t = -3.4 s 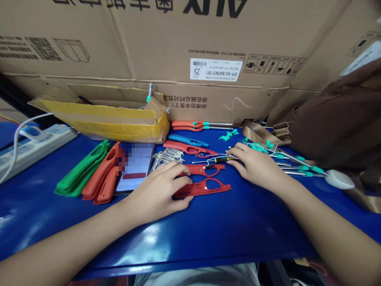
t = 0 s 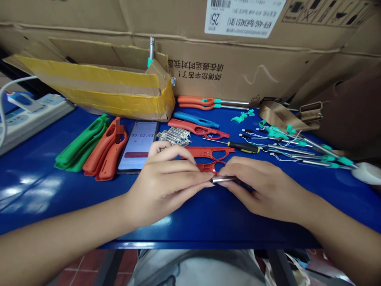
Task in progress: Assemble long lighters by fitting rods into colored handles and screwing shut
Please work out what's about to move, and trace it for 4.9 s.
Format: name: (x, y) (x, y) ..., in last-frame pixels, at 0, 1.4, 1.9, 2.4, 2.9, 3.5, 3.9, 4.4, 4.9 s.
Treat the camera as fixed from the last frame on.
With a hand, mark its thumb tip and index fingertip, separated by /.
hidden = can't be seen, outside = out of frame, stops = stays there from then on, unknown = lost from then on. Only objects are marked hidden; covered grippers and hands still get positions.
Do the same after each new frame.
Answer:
metal lighter rod with teal tip and wires: (227, 180) (252, 171) (253, 170) (255, 169) (255, 168) (255, 170) (248, 169) (247, 170) hidden
left hand: (208, 183)/(213, 180) (199, 171)/(203, 169) (198, 172)/(201, 172) (197, 173)/(197, 174) (197, 168)/(197, 170) (198, 168)/(198, 168) (198, 175)/(200, 166) (197, 174)/(201, 165) (199, 175)/(206, 168)
right hand: (224, 183)/(218, 181) (244, 176)/(242, 177) (247, 174)/(246, 178) (248, 171)/(245, 176) (250, 170)/(246, 174) (243, 170)/(240, 172) (231, 168)/(233, 171) (229, 168)/(235, 173) (223, 171)/(220, 167)

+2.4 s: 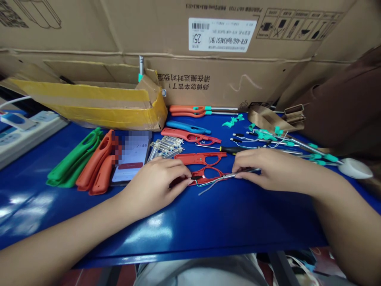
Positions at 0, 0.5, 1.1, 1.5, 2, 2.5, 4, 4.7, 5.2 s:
metal lighter rod with teal tip and wires: (245, 172) (245, 171) (245, 173) (239, 173) (238, 174) hidden hidden hidden (251, 185)
left hand: (190, 180)/(191, 181) (190, 175)/(190, 177) (191, 175)/(191, 175) (192, 182)/(193, 173) (191, 181)/(194, 172) (193, 182)/(199, 175) (195, 186)/(201, 172) (195, 187)/(200, 175) (194, 186)/(200, 178)
right hand: (240, 175)/(237, 180) (240, 173)/(238, 177) (235, 174)/(233, 176) (223, 172)/(226, 175) (222, 173)/(228, 177) (215, 176)/(212, 172) (215, 176)/(203, 177) (214, 181)/(203, 181) (244, 133)/(237, 131)

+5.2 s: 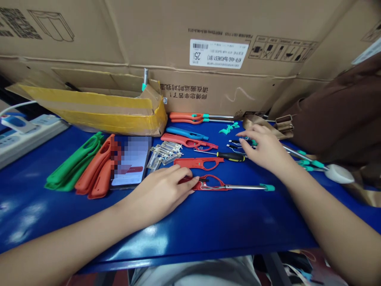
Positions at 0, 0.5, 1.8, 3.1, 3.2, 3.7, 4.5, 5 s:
right hand: (239, 140)/(233, 138) (229, 140)/(221, 133) (261, 141)/(259, 140) (249, 130)/(248, 130) (249, 132)/(249, 130) (245, 134)/(248, 135) (247, 130)/(250, 134) (257, 147)/(266, 146)

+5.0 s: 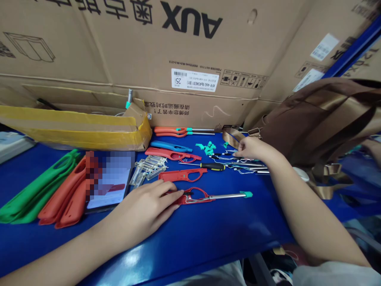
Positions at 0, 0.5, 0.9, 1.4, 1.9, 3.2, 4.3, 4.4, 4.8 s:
red lighter handle half-shell: (185, 197) (185, 197) (185, 197) (185, 197) (186, 197) (178, 202) stops
teal plastic trigger: hidden hidden hidden hidden (218, 148) (185, 195) (183, 197) (184, 194) (186, 191)
right hand: (236, 157)/(242, 155) (233, 137)/(234, 141) (240, 146)/(242, 144) (222, 143)/(223, 139) (217, 150)/(221, 149) (186, 200)/(182, 193) (189, 200)/(182, 199) (190, 198)/(183, 197) (193, 196)/(192, 198)

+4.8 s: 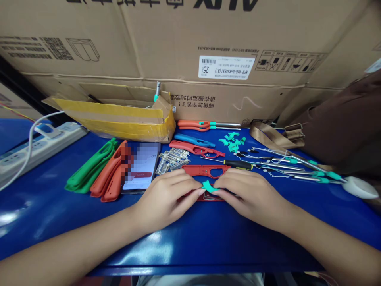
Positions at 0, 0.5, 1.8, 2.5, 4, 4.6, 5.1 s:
red lighter handle half-shell: (206, 197) (202, 194) (200, 194) (198, 194) (203, 196) stops
teal plastic trigger: (209, 187) (215, 192) (209, 190) (208, 190) (210, 192) stops
left hand: (202, 193)/(204, 195) (198, 198)/(202, 194) (199, 198)/(205, 190) (196, 202)/(201, 193) stops
right hand: (217, 193)/(215, 194) (227, 192)/(229, 199) (224, 192)/(220, 197) (223, 192)/(216, 197) (221, 193)/(217, 198) (216, 193)/(214, 194) (220, 189)/(221, 191)

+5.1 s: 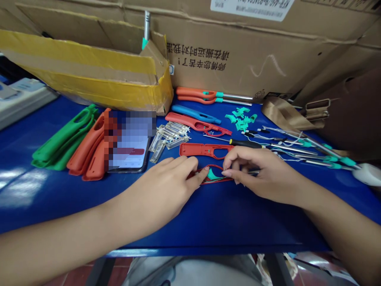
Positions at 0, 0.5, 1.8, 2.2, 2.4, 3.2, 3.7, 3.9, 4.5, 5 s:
small clear gas tank: hidden hidden (170, 134) (205, 171) (202, 170) (201, 165) (204, 171) (204, 170) (204, 172) (205, 176)
left hand: (198, 184)/(207, 173) (194, 182)/(211, 173) (177, 142)/(175, 140) (201, 176)/(208, 172) (197, 173)/(205, 172) (201, 169)/(209, 168) (203, 174)/(213, 173) (202, 174)/(211, 173) (203, 176)/(212, 175) (205, 180)/(214, 179)
right hand: (225, 171)/(226, 174) (225, 178)/(227, 182) (223, 172)/(222, 177) (218, 171)/(219, 170) (218, 170)/(220, 169) (219, 170)/(215, 177) (219, 171)/(218, 180) (218, 172)/(217, 181) (219, 173)/(218, 183) (218, 177)/(220, 186)

